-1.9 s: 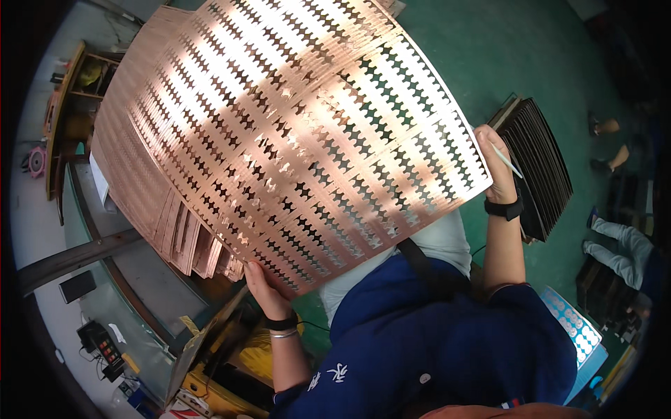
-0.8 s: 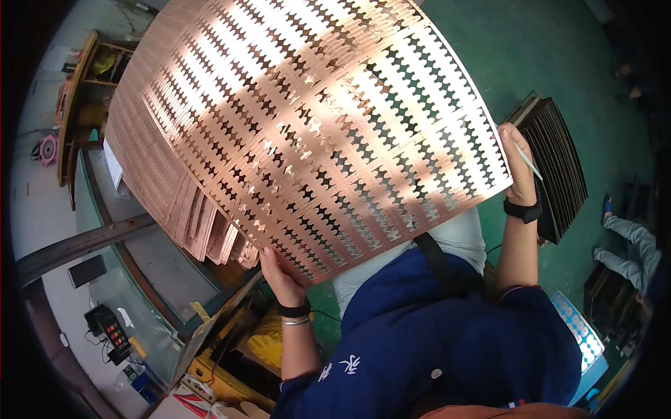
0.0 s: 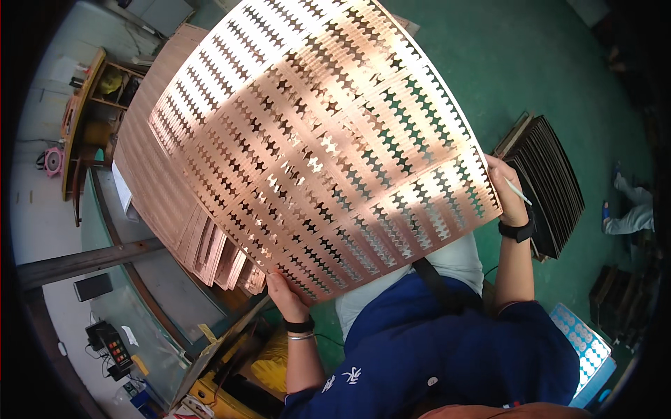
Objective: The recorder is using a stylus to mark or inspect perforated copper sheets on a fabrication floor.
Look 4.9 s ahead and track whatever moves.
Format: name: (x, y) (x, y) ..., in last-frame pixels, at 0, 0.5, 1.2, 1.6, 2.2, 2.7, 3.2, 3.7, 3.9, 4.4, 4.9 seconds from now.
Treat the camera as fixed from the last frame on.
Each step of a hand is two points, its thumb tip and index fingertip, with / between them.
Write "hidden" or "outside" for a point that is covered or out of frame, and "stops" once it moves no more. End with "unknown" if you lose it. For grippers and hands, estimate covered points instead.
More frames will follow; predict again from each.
perforated copper sheet: (320, 141) (316, 134) (308, 125) (301, 142) (300, 164) stops
pale green stylus: (517, 191) (518, 188) (512, 184) (504, 173) (484, 143) (330, 180) (324, 158) (313, 148) (311, 150) (307, 158) (313, 159)
left hand: (270, 274)/(280, 262) (274, 276)/(274, 258) (282, 277)/(286, 263) (289, 283)/(293, 271) (294, 287)/(308, 281) (302, 287)/(313, 277) (304, 288)/(318, 284) stops
right hand: (493, 168)/(474, 156) (495, 168)/(478, 154) (495, 161)/(483, 148) (481, 154)/(468, 143) (471, 129)/(464, 116) (320, 177)/(312, 170) (301, 168)/(304, 166) (293, 160)/(299, 164) (291, 161)/(297, 164) (286, 167)/(294, 171) (291, 166)/(299, 172)

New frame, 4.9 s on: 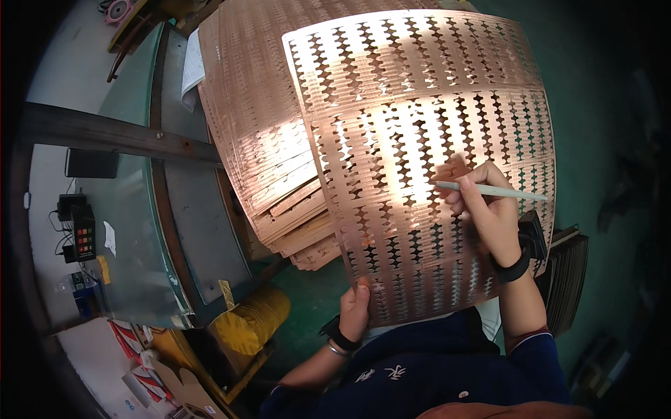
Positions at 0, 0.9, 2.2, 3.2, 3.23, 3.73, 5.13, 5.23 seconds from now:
perforated copper sheet: (428, 162) (432, 162) (439, 154) (439, 159) (435, 159) (437, 159) (522, 110) (522, 112)
pale green stylus: (491, 191) (487, 193) (399, 177) (576, 228) (578, 236) (560, 273) (559, 295) (559, 294)
left hand: (362, 286)/(375, 284) (364, 284)/(380, 281) (377, 283)/(389, 277) (367, 282)/(381, 277) (366, 282)/(380, 278) (357, 276)/(371, 276) (352, 278)/(354, 243) (351, 278)/(354, 242)
right hand: (464, 181)/(464, 189) (466, 182)/(465, 189) (362, 185)/(365, 185) (572, 211)/(564, 197) (575, 216)/(568, 201) (558, 254)/(547, 240) (558, 282)/(557, 268) (558, 282)/(556, 268)

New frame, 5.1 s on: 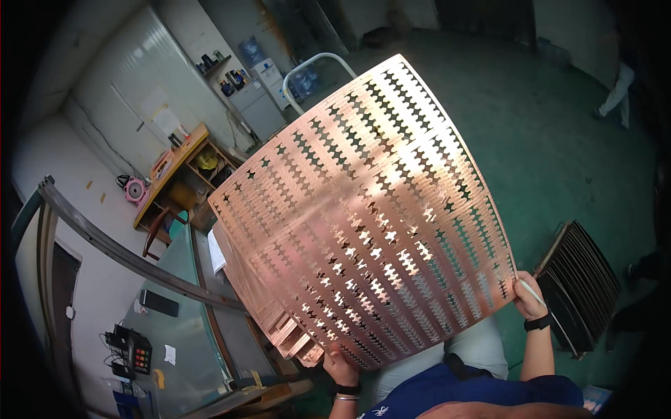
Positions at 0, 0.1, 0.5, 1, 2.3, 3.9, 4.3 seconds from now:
perforated copper sheet: (377, 215) (379, 216) (380, 216) (399, 227) (481, 190) (334, 209) (334, 209)
perforated copper sheet: (246, 278) (246, 278) (246, 278) (246, 278) (246, 278) (277, 245) (317, 268)
pale green stylus: (530, 291) (530, 291) (530, 290) (534, 284) (531, 232) (387, 224) (477, 241)
left hand: (331, 353)/(335, 337) (331, 353)/(336, 337) (332, 352)/(337, 336) (349, 348)/(348, 332) (398, 314)/(407, 307) (255, 318)/(249, 312) (272, 329)/(274, 325)
right hand: (518, 285)/(512, 277) (518, 285)/(512, 277) (518, 281)/(511, 273) (522, 274)/(514, 264) (519, 223)/(519, 215) (370, 228)/(367, 215) (459, 243)/(457, 228)

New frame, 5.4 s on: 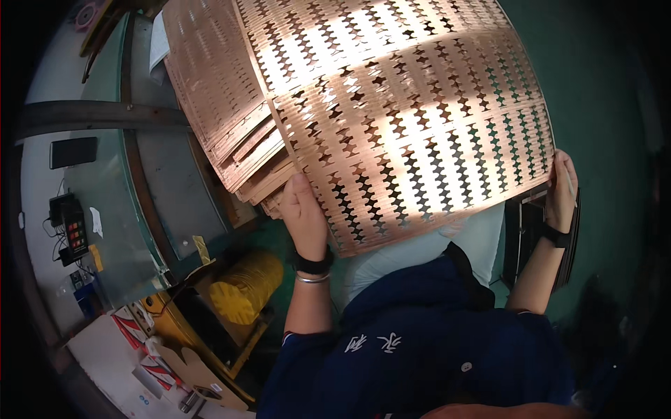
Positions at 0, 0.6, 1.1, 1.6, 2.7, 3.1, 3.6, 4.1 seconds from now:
perforated copper sheet: (393, 100) (414, 89) (427, 80) (437, 63) (415, 52) (428, 49) (449, 38) (506, 34)
pale green stylus: (569, 183) (577, 202) (579, 215) (582, 214) (568, 210) (564, 216) (564, 220) (615, 177)
left hand: (297, 176)/(320, 180) (299, 171)/(316, 185) (296, 174)/(310, 184) (290, 172)/(305, 175) (290, 176)/(313, 176) (290, 179)/(306, 159) (296, 179)/(321, 177) (298, 174)/(320, 168)
right hand: (559, 154)/(550, 150) (570, 166)/(560, 159) (577, 177)/(566, 171) (579, 183)/(567, 177) (562, 195)/(560, 187) (556, 201)/(556, 196) (561, 206)/(553, 202) (621, 153)/(603, 124)

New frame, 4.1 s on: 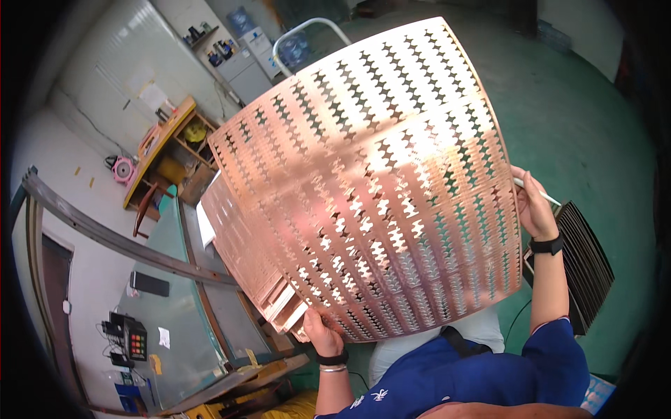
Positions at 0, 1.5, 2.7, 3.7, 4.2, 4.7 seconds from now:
perforated copper sheet: (377, 189) (408, 198) (338, 135) (337, 248) stops
pale green stylus: (538, 193) (560, 228) (537, 169) (437, 175) (439, 185) (430, 276)
left hand: (306, 309)/(319, 304) (297, 268)/(298, 256) (230, 236)/(222, 231) (270, 290)/(264, 274) (276, 293)/(269, 279) (275, 295)/(267, 282)
right hand: (527, 172)/(503, 168) (548, 204)/(539, 201) (525, 137)/(519, 125) (421, 178)/(412, 167) (424, 182)/(415, 172) (424, 272)/(417, 271)

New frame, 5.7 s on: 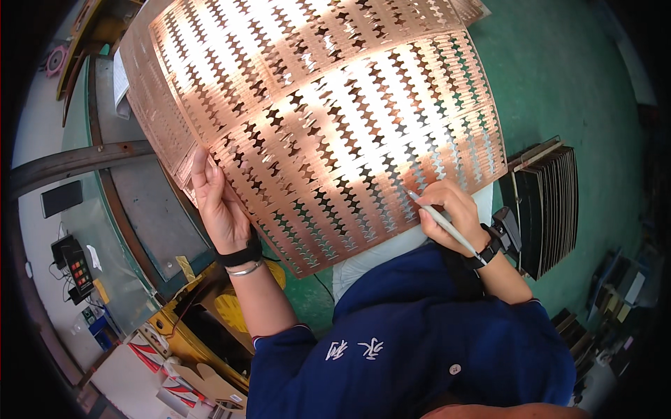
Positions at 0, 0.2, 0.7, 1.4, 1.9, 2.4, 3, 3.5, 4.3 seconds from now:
perforated copper sheet: (330, 94) (331, 94) (331, 94) (330, 102) (337, 96) (346, 86) (356, 82) (349, 61) (326, 57)
pale green stylus: (447, 226) (443, 225) (443, 227) (540, 185) (523, 188) (521, 188) (524, 193) stops
left hand: (216, 170)/(202, 145) (215, 170)/(203, 146) (215, 171)/(203, 147) (214, 169)/(204, 147) (213, 171)/(201, 148) (209, 171)/(197, 148) (210, 175)/(190, 157) (204, 185)/(181, 172) (208, 199)/(186, 194)
right hand: (425, 210)/(426, 200) (424, 211)/(424, 201) (425, 211)/(425, 201) (538, 151)/(530, 137) (512, 161)/(501, 156) (511, 163)/(498, 159) (515, 168)/(504, 162) (519, 168)/(509, 160) (519, 167)/(511, 162)

